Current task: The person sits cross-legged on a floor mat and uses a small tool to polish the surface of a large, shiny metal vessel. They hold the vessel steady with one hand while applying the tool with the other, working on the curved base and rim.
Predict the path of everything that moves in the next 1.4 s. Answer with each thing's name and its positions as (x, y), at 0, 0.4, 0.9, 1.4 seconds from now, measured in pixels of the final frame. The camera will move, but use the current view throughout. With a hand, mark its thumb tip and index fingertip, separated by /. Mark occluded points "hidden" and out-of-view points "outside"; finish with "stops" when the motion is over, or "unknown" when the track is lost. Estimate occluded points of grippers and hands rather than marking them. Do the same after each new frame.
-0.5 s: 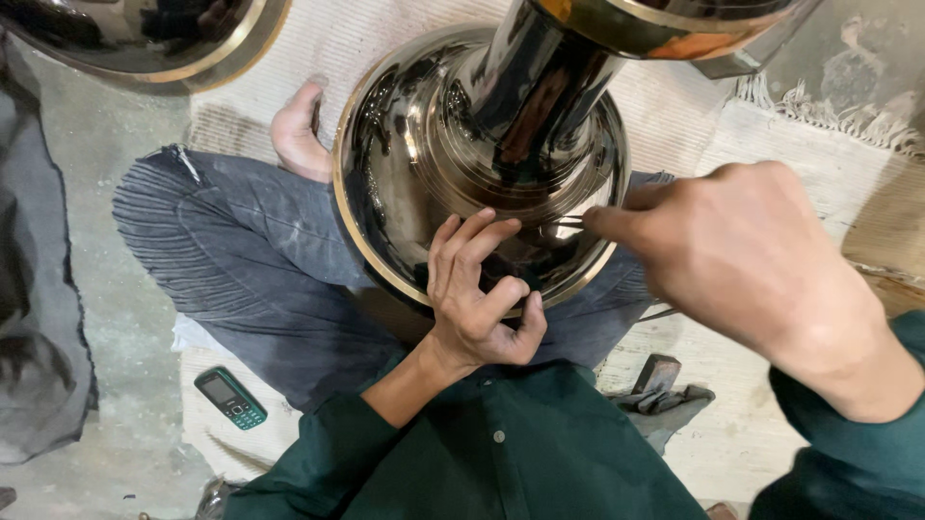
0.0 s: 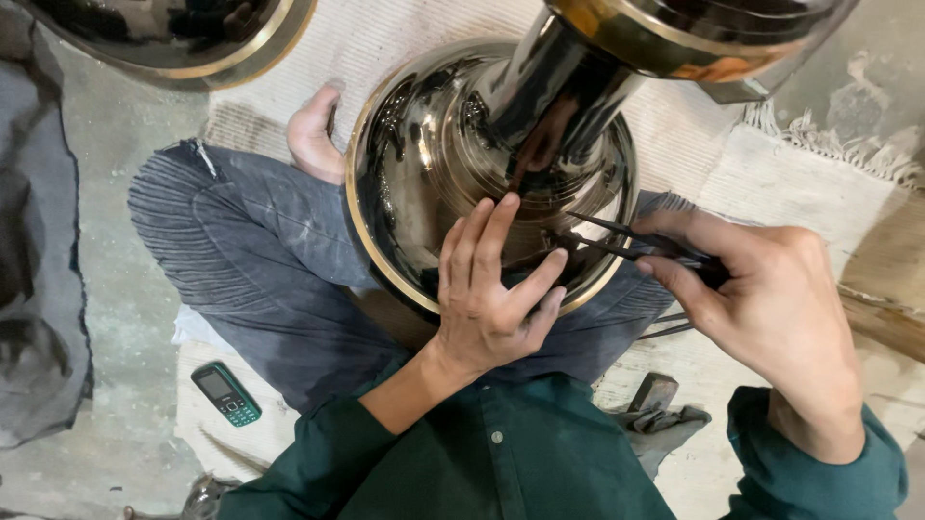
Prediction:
thin dark two-pronged metal tool: (643, 248) (627, 252) stops
right hand: (645, 263)/(648, 224) (628, 267)/(632, 228) (631, 268)/(625, 230) (628, 271)/(624, 234)

